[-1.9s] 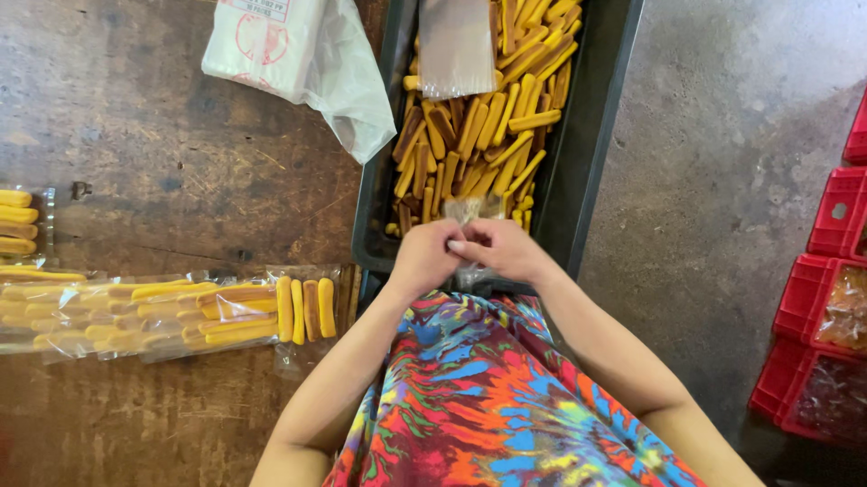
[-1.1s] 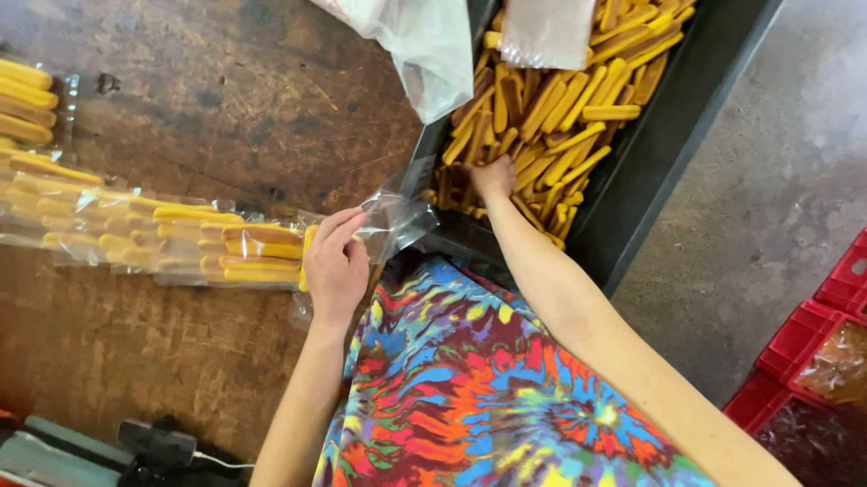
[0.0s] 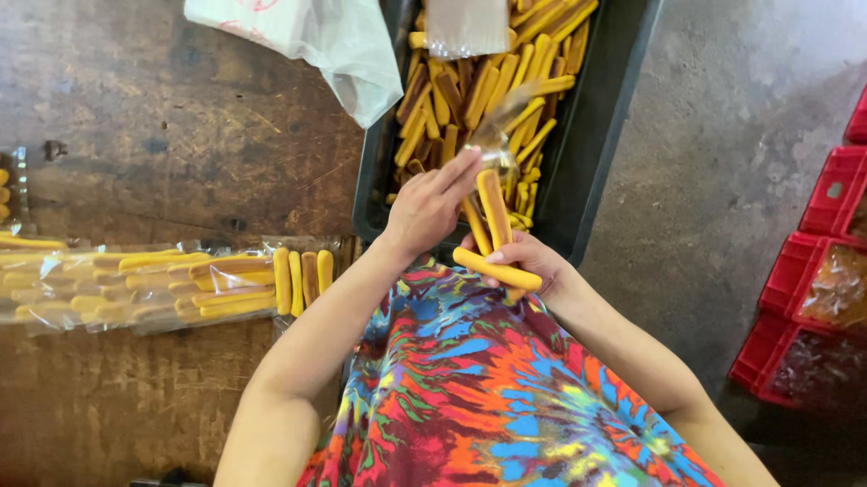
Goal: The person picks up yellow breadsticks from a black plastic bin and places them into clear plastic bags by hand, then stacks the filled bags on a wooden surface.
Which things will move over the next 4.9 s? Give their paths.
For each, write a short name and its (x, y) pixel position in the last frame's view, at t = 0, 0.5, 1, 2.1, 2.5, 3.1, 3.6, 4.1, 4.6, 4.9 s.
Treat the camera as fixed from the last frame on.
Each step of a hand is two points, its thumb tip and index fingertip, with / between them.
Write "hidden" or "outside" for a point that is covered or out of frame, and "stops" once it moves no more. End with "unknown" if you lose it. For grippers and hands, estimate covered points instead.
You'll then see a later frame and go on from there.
clear plastic bag: (499, 133) (500, 146) (483, 206) (499, 181) (458, 164) (454, 197) (450, 177) (337, 195) (4, 204) outside
bunch of yellow breadsticks: (493, 241) (506, 218) (488, 217) (484, 206) (463, 193) (452, 222) (446, 211) (340, 221) (19, 214) outside
left hand: (451, 190)/(472, 155) (467, 229)/(494, 198) (459, 228)/(486, 187) (489, 231)/(483, 175) (422, 161)/(433, 166) (399, 145)/(407, 150) (419, 166)/(417, 147) (318, 174)/(329, 166) (25, 201)/(48, 199) outside
right hand: (496, 256)/(469, 242) (497, 228)/(485, 222) (494, 205)/(477, 217) (528, 204)/(498, 168) (479, 206)/(484, 180) (479, 235)/(472, 201) (462, 223)/(457, 204) (392, 218)/(391, 196) (138, 192)/(139, 169) (2, 168)/outside

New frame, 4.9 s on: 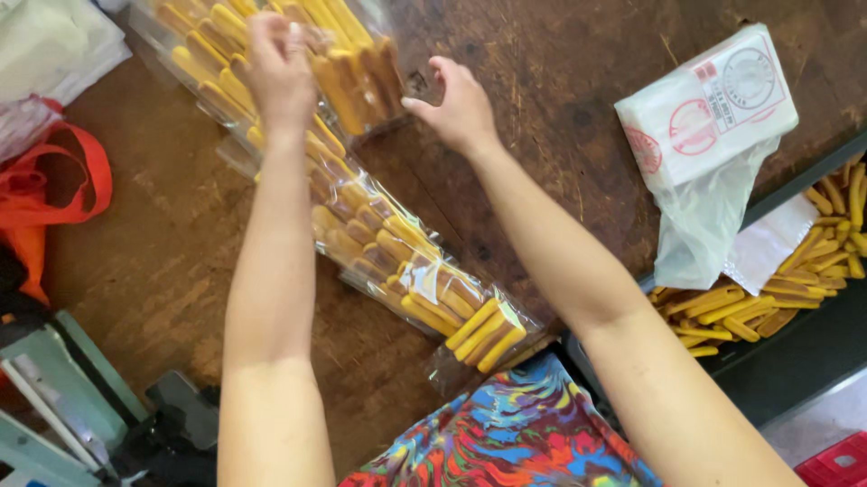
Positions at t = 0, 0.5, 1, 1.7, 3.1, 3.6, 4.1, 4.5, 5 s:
clear plastic bag: (358, 81) (321, 24) (319, 26) (380, 111) stops
bunch of yellow breadsticks: (360, 88) (321, 26) (318, 30) (381, 112) stops
clear plastic bag: hidden hidden hidden (769, 223) (733, 273) (820, 339) outside (765, 478) (732, 457)
clear plastic bag: hidden hidden hidden hidden (683, 287) (670, 308) stops
left hand: (302, 31)/(298, 29) (349, 88)/(324, 22) (373, 98)/(367, 30) (675, 412)/(691, 389) (636, 414)/(655, 382) (686, 425)/(709, 393) (725, 472)/(723, 460) (704, 448)/(694, 440) (721, 465)/(703, 451)
right hand: (407, 107)/(426, 73) (429, 172)/(425, 160) (644, 359)/(647, 344) (768, 272)/(759, 274) (738, 309)/(753, 317) (823, 370)/(823, 370) outside (805, 485)/(791, 479) (699, 435)/(692, 441)

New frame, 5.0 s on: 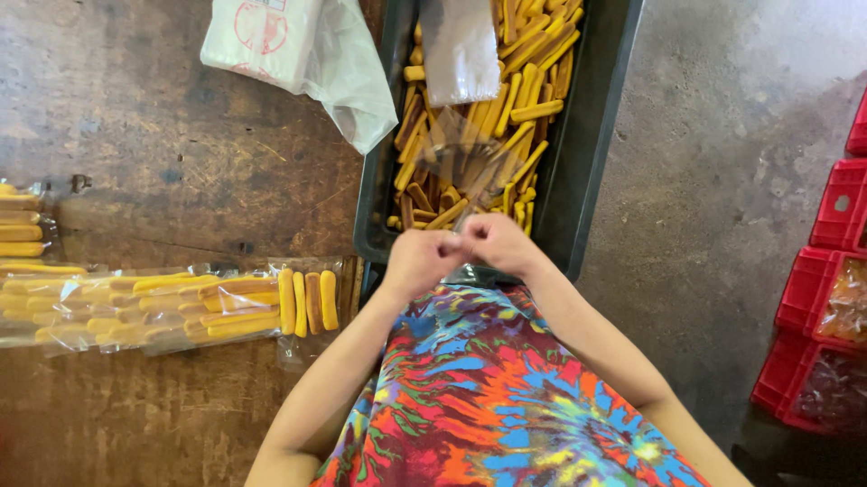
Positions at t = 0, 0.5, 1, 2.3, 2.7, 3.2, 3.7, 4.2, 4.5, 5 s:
clear plastic bag: (467, 237) (380, 230) (282, 269) (473, 161) (444, 182) (447, 219) (439, 199) (464, 234) (472, 198) (395, 172)
bunch of yellow breadsticks: hidden hidden hidden (488, 257) (492, 252) (455, 229) (442, 199) (441, 242) (449, 219) (407, 192)
left hand: (463, 251)/(452, 250) (348, 248)/(353, 223) (246, 309)/(238, 277) (448, 212)/(464, 171) (436, 261)/(478, 233) (429, 231)/(452, 193) (435, 203)/(408, 151) (445, 270)/(450, 225) (436, 240)/(441, 185) (410, 197)/(414, 183)
right hand: (457, 239)/(466, 246) (419, 213)/(421, 203) (375, 157)/(387, 164) (468, 255)/(468, 224) (490, 259)/(470, 262) (479, 211)/(451, 222) (468, 212)/(479, 219) (588, 154)/(583, 173) (452, 261)/(435, 246) (450, 216)/(437, 200)

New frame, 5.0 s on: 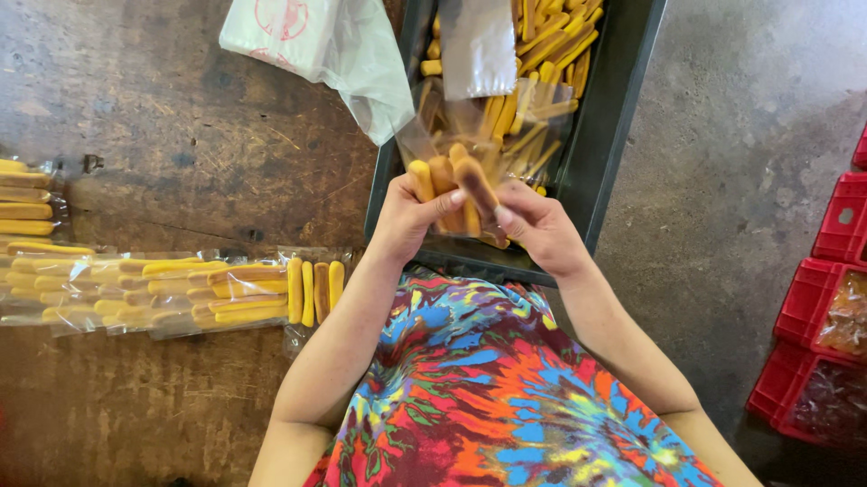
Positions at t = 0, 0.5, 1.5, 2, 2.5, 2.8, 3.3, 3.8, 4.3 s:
clear plastic bag: (458, 169) (417, 167) (53, 198) (59, 193) (63, 218) stops
bunch of yellow breadsticks: (454, 189) (420, 186) (56, 195) (60, 195) (68, 218) stops
clear plastic bag: (539, 129) (539, 129) (539, 129) (539, 129) (539, 129) (539, 129) (553, 139) (508, 155) (533, 179)
clear bag filled with breadsticks: (316, 294) (316, 294) (316, 294) (316, 294) (308, 287) (314, 292) (348, 273) (337, 262) (321, 279)
clear bag filled with breadsticks: (249, 296) (249, 296) (249, 296) (249, 296) (249, 296) (278, 345) (308, 313) (295, 310) (273, 324)
left hand: (460, 195)/(461, 180) (395, 196)/(396, 177) (42, 234)/outside (62, 224)/(11, 214) (365, 197)/(354, 181) (489, 179)/(484, 149) (549, 167)/(544, 141) (506, 169)/(503, 169) (432, 262)/(425, 242)
right hand: (498, 215)/(484, 198) (432, 171)/(429, 163) (62, 186)/(52, 163) (168, 274)/(166, 266) (590, 391)/(561, 345) (805, 374)/(780, 339) (818, 292)/(806, 278) (560, 196)/(570, 185) (544, 183)/(550, 181)

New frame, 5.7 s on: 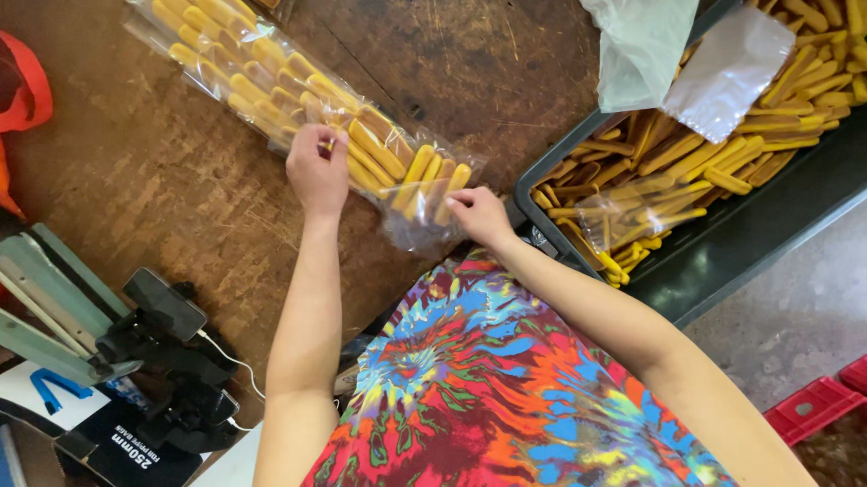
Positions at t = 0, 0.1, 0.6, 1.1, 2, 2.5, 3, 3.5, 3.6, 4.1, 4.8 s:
clear plastic bag: (423, 219) (407, 222) (419, 243) (525, 195) (723, 229) (713, 238) (679, 244) (639, 158) (631, 158) (649, 171) (743, 243)
bunch of yellow breadsticks: hidden hidden hidden hidden hidden hidden hidden hidden (685, 134) (701, 171) (686, 291)
clear bag filled with breadsticks: (431, 188) (415, 191) (408, 208) (416, 208) (431, 221) stops
clear bag filled with breadsticks: (373, 152) (367, 151) (385, 168) stops
left hand: (343, 135)/(332, 138) (341, 133)/(329, 135) (362, 185)/(339, 176) (429, 207)/(416, 191) (705, 250)/(696, 236) (679, 235)/(662, 243) (679, 242)/(679, 242) (579, 177)/(598, 158) (566, 183)/(583, 161) (599, 185)/(634, 153) (672, 310)/(739, 311)
right hand: (450, 202)/(451, 198) (433, 209)/(433, 208) (445, 231)/(445, 234) (550, 227)/(549, 217) (718, 256)/(722, 237) (792, 278)/(794, 268) (678, 248)/(692, 261) (666, 144)/(696, 151) (657, 141)/(699, 137) (677, 186)/(698, 172) (683, 296)/(681, 279)

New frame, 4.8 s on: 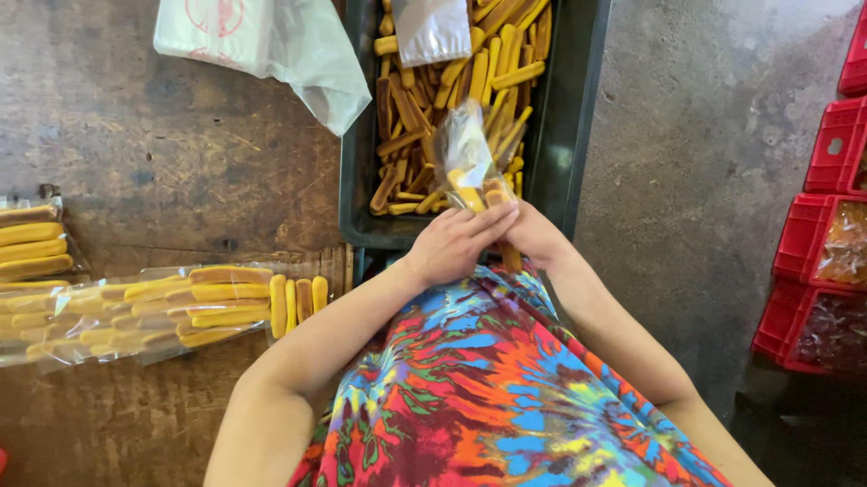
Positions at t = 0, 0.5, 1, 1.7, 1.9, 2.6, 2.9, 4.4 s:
clear plastic bag: (494, 142) (494, 142) (494, 142) (494, 142) (494, 142) (494, 142) (494, 142) (450, 153)
clear plastic bag: (467, 156) (456, 173) (450, 205) (347, 182) (241, 209) outside outside outside
bunch of yellow breadsticks: (488, 214) (457, 182) (440, 236) (349, 210) (254, 231) outside outside outside
left hand: (474, 245)/(509, 209) (459, 188)/(441, 129) (461, 233)/(458, 197) (395, 176)/(398, 168) (359, 187)/(359, 178) (10, 258)/(6, 261) (6, 278)/outside (260, 227)/(230, 213)
right hand: (485, 221)/(480, 206) (470, 216)/(473, 191) (537, 144)/(525, 160) (441, 195)/(429, 175) (402, 130)/(407, 131) (83, 239)/(76, 225) (39, 257)/(37, 224) (450, 163)/(466, 130)

